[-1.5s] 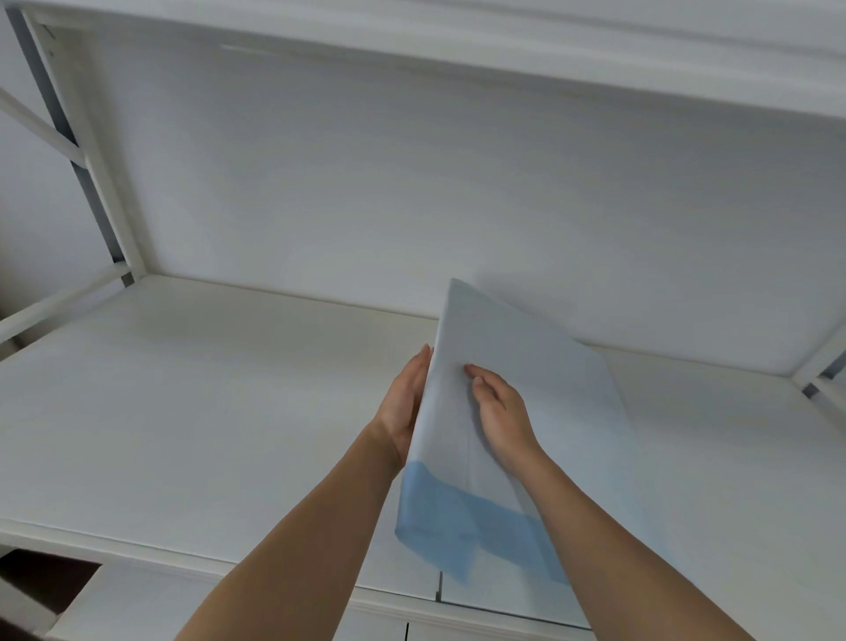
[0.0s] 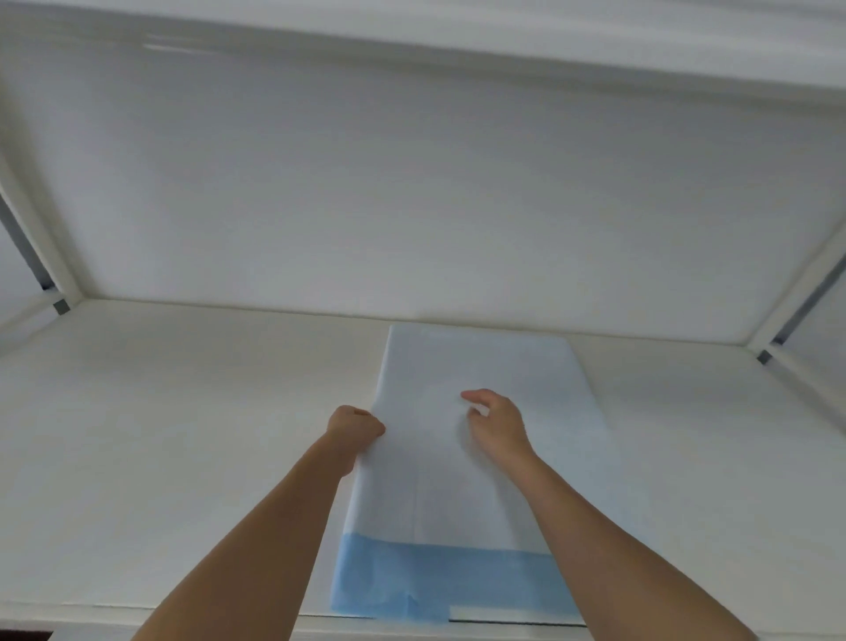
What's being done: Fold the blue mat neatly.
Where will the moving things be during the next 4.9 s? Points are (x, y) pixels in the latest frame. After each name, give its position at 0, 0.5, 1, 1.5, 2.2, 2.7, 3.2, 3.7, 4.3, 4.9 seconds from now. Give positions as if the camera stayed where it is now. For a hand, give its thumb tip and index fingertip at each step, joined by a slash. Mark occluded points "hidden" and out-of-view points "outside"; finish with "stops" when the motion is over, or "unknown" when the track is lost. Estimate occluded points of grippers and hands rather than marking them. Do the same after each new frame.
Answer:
light blue mat with darker blue border: (476, 456) (491, 461) (476, 459) (474, 457) (465, 456) (464, 459) (464, 463) (460, 449) stops
left hand: (381, 434)/(381, 429) (395, 423)/(374, 421) (375, 422)/(359, 418) (371, 462)/(355, 451) (376, 432)/(365, 395) (431, 432)/(403, 396) (433, 435)/(404, 399) (430, 389)/(408, 373) (439, 358)/(435, 337) (441, 364)/(424, 337)
right hand: (474, 413)/(461, 396) (614, 454)/(619, 477) (587, 452)/(588, 451) (589, 478)/(604, 496) (567, 470)/(578, 437) (509, 445)/(538, 415) (508, 448)/(539, 418) (501, 401)/(521, 393) (448, 360)/(446, 342) (490, 357)/(513, 341)

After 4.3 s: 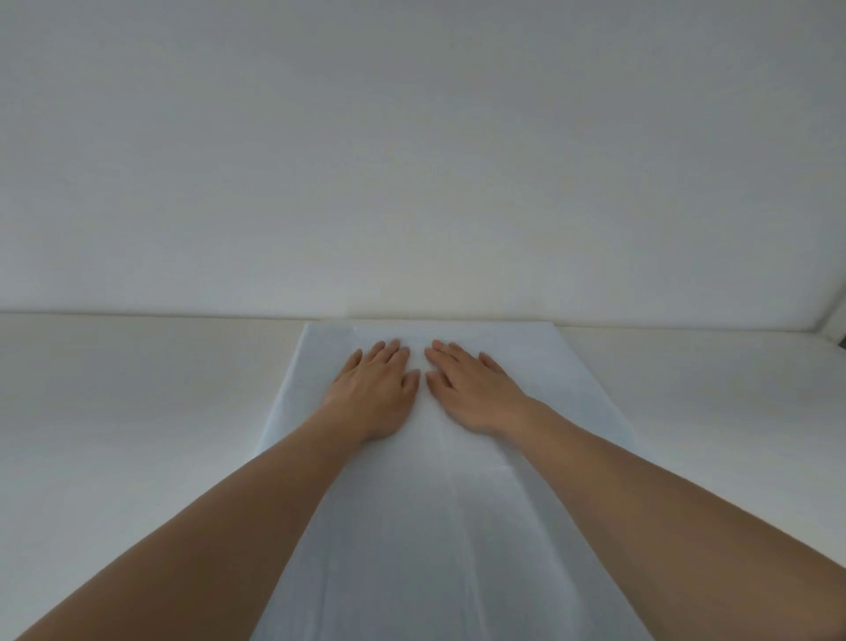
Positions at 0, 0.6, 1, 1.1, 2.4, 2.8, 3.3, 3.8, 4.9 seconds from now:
light blue mat with darker blue border: (443, 496) (446, 502) (452, 513) (456, 514) (485, 571) (497, 586) (468, 586) (435, 537) (427, 547)
left hand: (415, 365)/(408, 336) (418, 374)/(392, 338) (420, 373)/(386, 337) (418, 372)/(385, 342) outside/(405, 537) outside/(324, 544) outside outside outside
right hand: (429, 368)/(425, 342) (490, 360)/(519, 337) (503, 409)/(530, 374) (516, 452)/(542, 404) outside/(488, 584) outside/(673, 626) outside outside/(730, 610) outside/(725, 617)

